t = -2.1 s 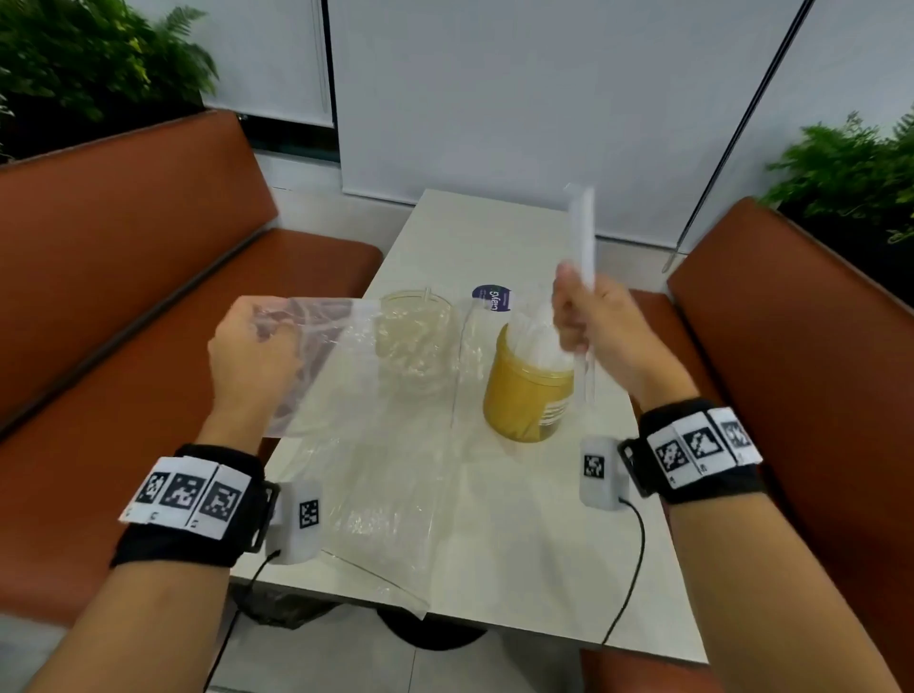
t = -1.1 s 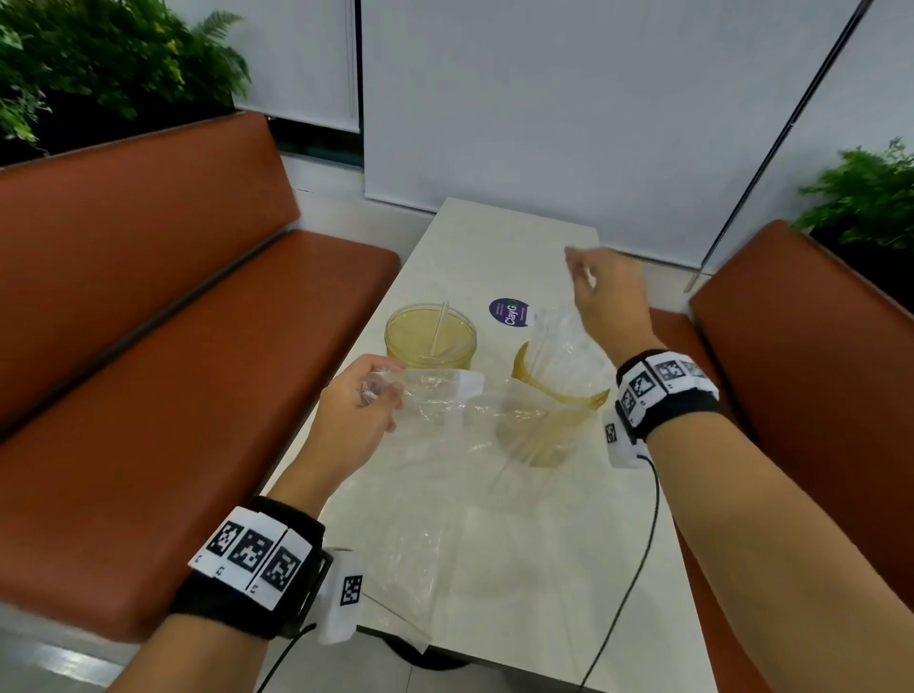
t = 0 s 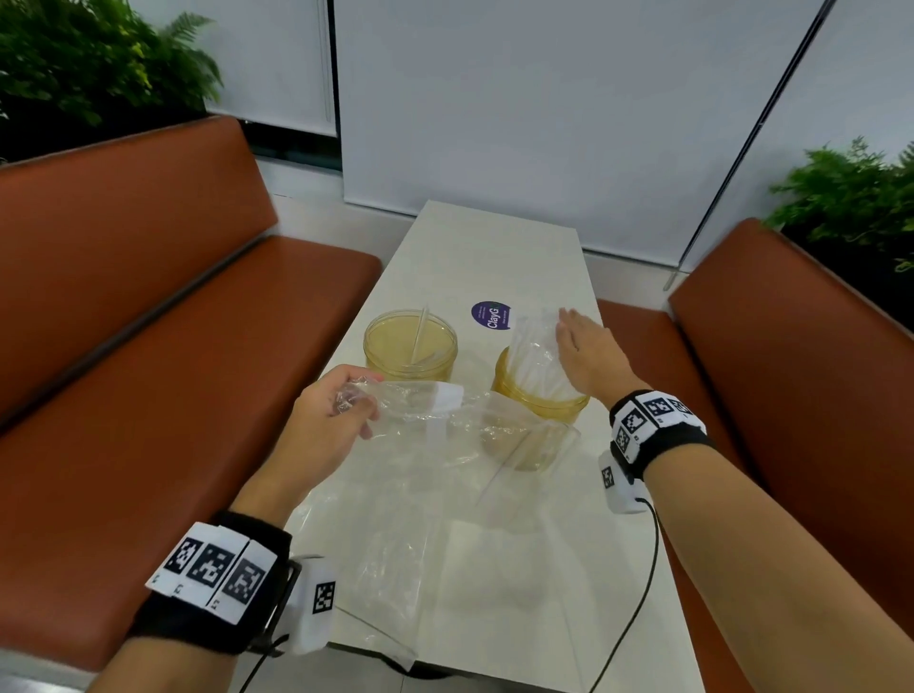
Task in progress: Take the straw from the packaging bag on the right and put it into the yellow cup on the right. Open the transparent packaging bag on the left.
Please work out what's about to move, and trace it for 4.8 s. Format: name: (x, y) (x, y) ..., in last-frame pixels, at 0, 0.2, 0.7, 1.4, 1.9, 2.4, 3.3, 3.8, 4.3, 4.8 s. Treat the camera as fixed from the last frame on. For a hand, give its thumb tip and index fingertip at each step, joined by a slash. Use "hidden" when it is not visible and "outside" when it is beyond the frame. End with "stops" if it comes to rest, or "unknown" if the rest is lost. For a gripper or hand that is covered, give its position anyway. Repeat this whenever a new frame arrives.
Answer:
clear plastic packaging bag: (464, 436) (462, 439) (470, 460) (457, 503) (465, 566) (466, 666) stops
clear zip bag with purple seal: (371, 554) (371, 554) (371, 554) (371, 554) (287, 555) (285, 553) (401, 465) (454, 527) (455, 532) (452, 537)
left hand: (367, 401)/(385, 383) (364, 405)/(382, 386) (372, 403)/(390, 388) (311, 466)/(277, 454) (237, 465)/(240, 491) (345, 381)/(353, 375) (405, 368)/(392, 386) (471, 440)/(458, 460) (458, 425)/(459, 454) (443, 426)/(435, 451)
right hand: (563, 324)/(566, 311) (569, 322)/(570, 318) (500, 307)/(503, 289) (530, 408)/(522, 391) (420, 541)/(441, 482) (433, 446)/(441, 413) (458, 340)/(443, 354) (491, 371)/(502, 408) (457, 409)/(469, 437) (472, 423)/(480, 445)

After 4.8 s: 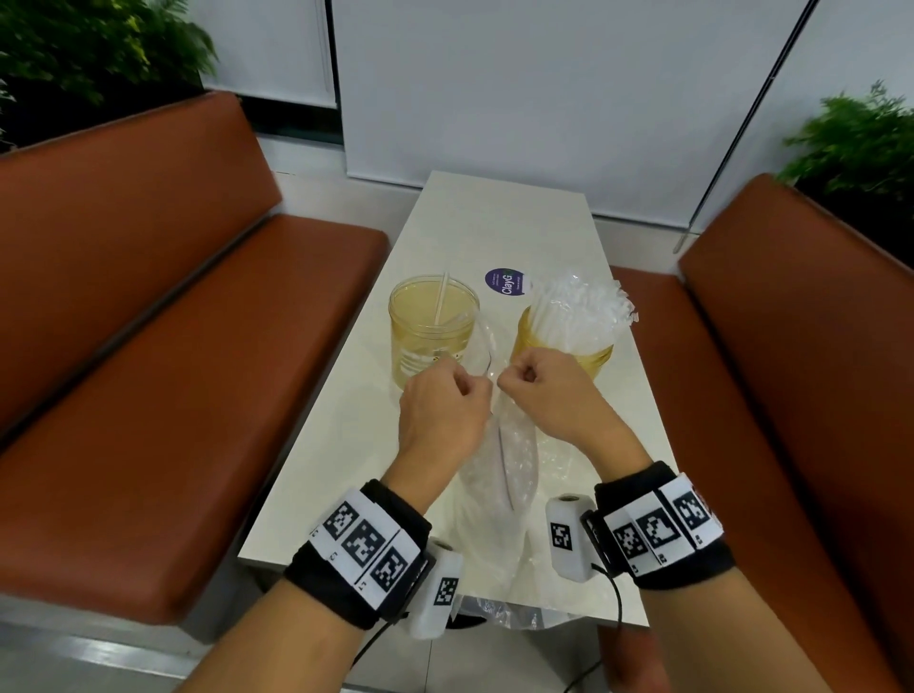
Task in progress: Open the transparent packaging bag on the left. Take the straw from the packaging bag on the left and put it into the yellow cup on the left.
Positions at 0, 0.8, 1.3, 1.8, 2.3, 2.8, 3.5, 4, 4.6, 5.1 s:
clear zip bag with purple seal: (500, 469) (476, 447) (473, 452) (477, 452) (478, 452) (459, 448) (419, 431) (391, 440) (385, 418) (386, 419)
bunch of clear wrapped straws: hidden hidden hidden hidden (435, 366) (418, 352) (409, 105) (428, 254) (425, 241) (431, 288)
left hand: (479, 376)/(474, 399) (386, 390)/(438, 360) (419, 395)/(442, 351) (499, 404)/(457, 352) (476, 364)/(434, 343) (465, 393)/(432, 353) (417, 400)/(393, 371) (372, 407)/(356, 386) (374, 391)/(362, 372) (364, 385)/(363, 371)
right hand: (505, 373)/(515, 393) (598, 377)/(552, 364) (449, 399)/(464, 363) (453, 356)/(458, 358) (397, 323)/(406, 293) (387, 339)/(402, 340) outside/(410, 14) (442, 190)/(444, 198) (408, 184)/(420, 182) (432, 236)/(438, 198)

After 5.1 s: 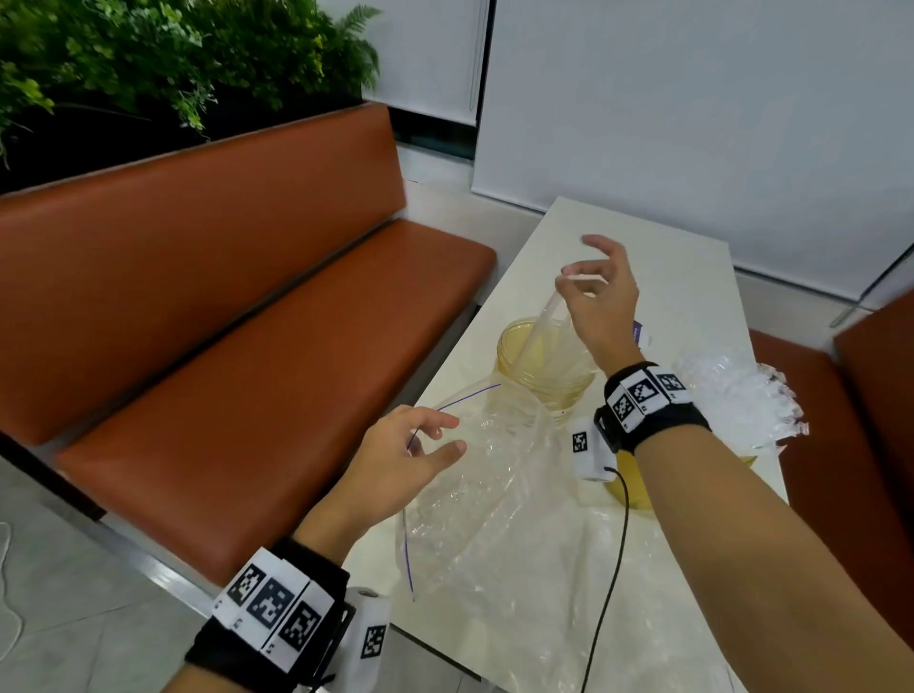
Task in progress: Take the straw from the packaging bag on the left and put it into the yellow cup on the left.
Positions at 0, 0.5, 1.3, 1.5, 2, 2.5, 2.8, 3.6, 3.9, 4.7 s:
clear zip bag with purple seal: (478, 486) (510, 488) (521, 512) (517, 511) (522, 512) (519, 523) (506, 521) (478, 488) (484, 476) (514, 480)
bunch of clear wrapped straws: hidden hidden hidden hidden (481, 416) (470, 402) (472, 382) (569, 284) (560, 319) hidden
left hand: (462, 439)/(463, 422) (440, 440)/(478, 417) (451, 430)/(485, 397) (485, 443)/(485, 395) (553, 439)/(506, 403) (504, 403)/(511, 408) (521, 436)/(503, 383) (482, 420)/(470, 398) (482, 408)/(476, 390) (461, 411)/(482, 389)
right hand: (562, 284)/(579, 245) (504, 326)/(502, 340) (482, 454)/(489, 450) (490, 414)/(494, 417) (449, 372)/(463, 382) (431, 436)/(453, 410) (440, 383)/(444, 369) (562, 222)/(580, 218) (549, 278)/(583, 240) (496, 350)/(513, 369)

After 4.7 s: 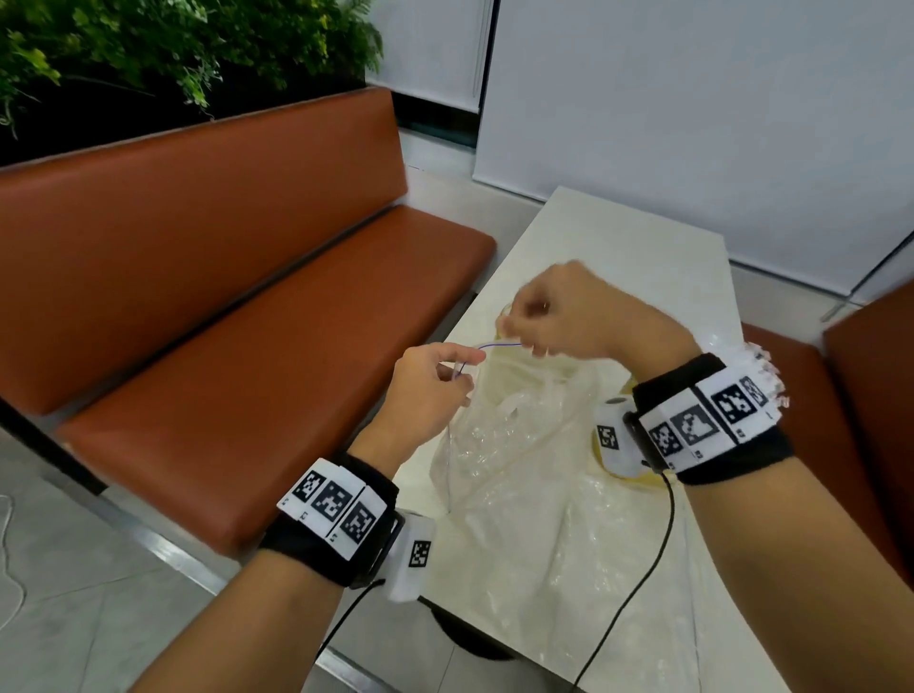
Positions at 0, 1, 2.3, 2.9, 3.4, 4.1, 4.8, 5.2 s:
clear zip bag with purple seal: (511, 443) (512, 477) (472, 460) (473, 450) (488, 449) (513, 469) (498, 466) (494, 474)
bunch of clear wrapped straws: hidden hidden (590, 147) (554, 298) (549, 321) (549, 321) hidden hidden
bunch of clear wrapped straws: hidden hidden hidden hidden hidden (488, 445) (502, 363) (478, 339)
left hand: (462, 378)/(483, 357) (519, 411)/(501, 366) (492, 413)/(475, 369) (483, 391)/(476, 361) (450, 387)/(470, 362) (468, 375)/(489, 351) (512, 409)/(490, 359) (508, 368)/(500, 357)
right hand: (498, 318)/(513, 338) (485, 344)/(509, 363) (578, 70)/(606, 69) (541, 263)/(555, 265) (535, 290)/(533, 283) (508, 464)/(481, 415) (475, 340)/(468, 311) (431, 316)/(459, 277)

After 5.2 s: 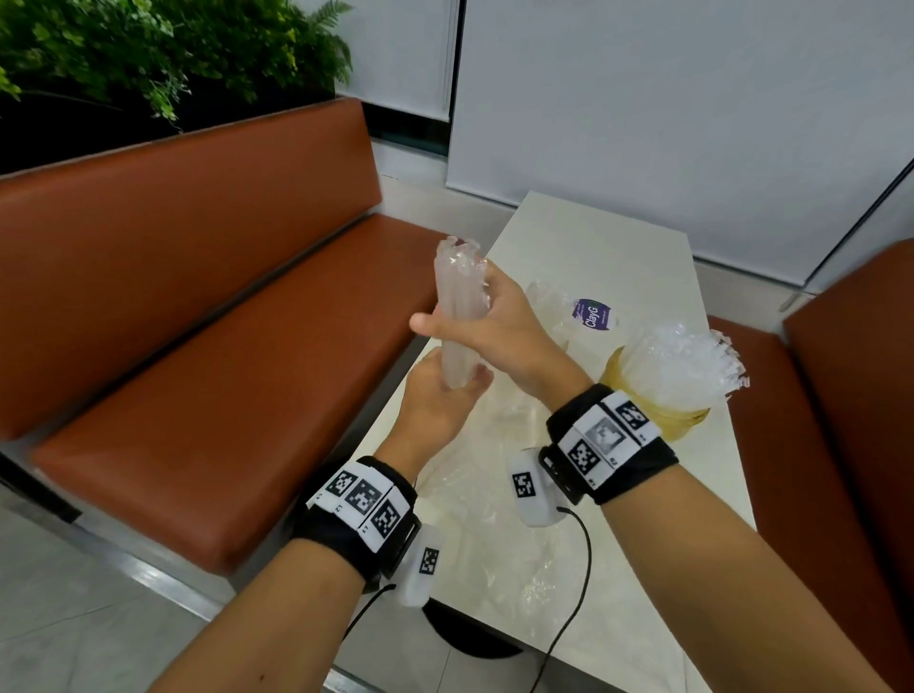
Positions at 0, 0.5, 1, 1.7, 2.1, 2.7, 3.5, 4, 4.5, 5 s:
clear zip bag with purple seal: (483, 464) (474, 450) (461, 437) (473, 433) (473, 436) (494, 458) (489, 462) (487, 459) (491, 455) (476, 455)
bunch of clear wrapped straws: (461, 336) (525, 167) (547, 250) (536, 299) hidden hidden hidden hidden hidden hidden
bunch of clear wrapped straws: hidden hidden hidden hidden hidden hidden (465, 426) (492, 340) (473, 323) (453, 326)
left hand: (491, 363)/(482, 353) (483, 385)/(467, 370) (463, 369)/(454, 356) (466, 359)/(462, 350) (456, 363)/(464, 351) (445, 377)/(472, 352) (440, 369)/(456, 344) (516, 395)/(474, 354) (493, 370)/(478, 382) (491, 369)/(477, 365)
right hand: (416, 315)/(440, 278) (496, 115)/(523, 93) (534, 206)/(550, 192) (527, 261)/(520, 243) (514, 253)/(510, 251) (484, 397)/(469, 395) (439, 438)/(445, 437) (465, 301)/(466, 301) (440, 218)/(436, 228) (417, 287)/(424, 307)

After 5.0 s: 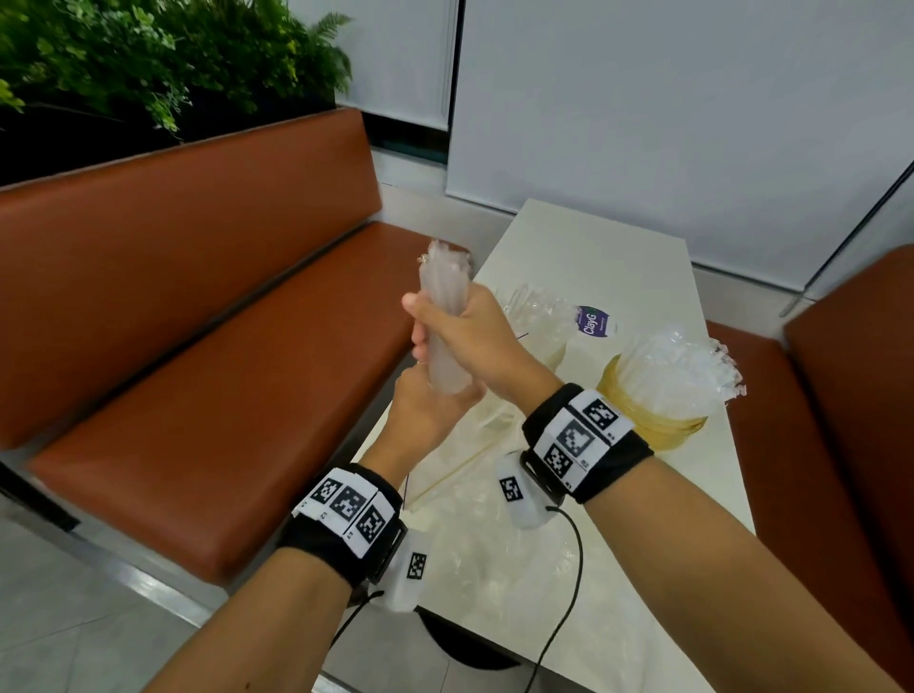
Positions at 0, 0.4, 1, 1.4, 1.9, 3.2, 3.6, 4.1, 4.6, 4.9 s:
clear zip bag with purple seal: (471, 464) (465, 449) (458, 436) (458, 436) (460, 435) (468, 462) (464, 464) (465, 463) (468, 450) (461, 441)
bunch of clear wrapped straws: (447, 336) (549, 171) (535, 254) (534, 301) hidden hidden hidden hidden hidden hidden
bunch of clear wrapped straws: hidden hidden hidden hidden hidden (434, 458) (470, 364) (452, 316) (570, 141) (558, 216)
left hand: (486, 378)/(472, 374) (462, 392)/(452, 381) (450, 373)/(448, 370) (449, 370)/(452, 368) (446, 368)/(452, 368) (435, 370)/(451, 355) (436, 347)/(448, 350) (477, 384)/(465, 382) (460, 394)/(450, 383) (455, 372)/(451, 365)
right hand: (410, 297)/(418, 317) (538, 96)/(541, 108) (522, 202)/(526, 198) (509, 277)/(527, 264) (503, 292)/(498, 283) (438, 477)/(433, 445) (443, 349)/(436, 331) (397, 323)/(425, 301) (522, 135)/(549, 131) (528, 202)/(551, 197)

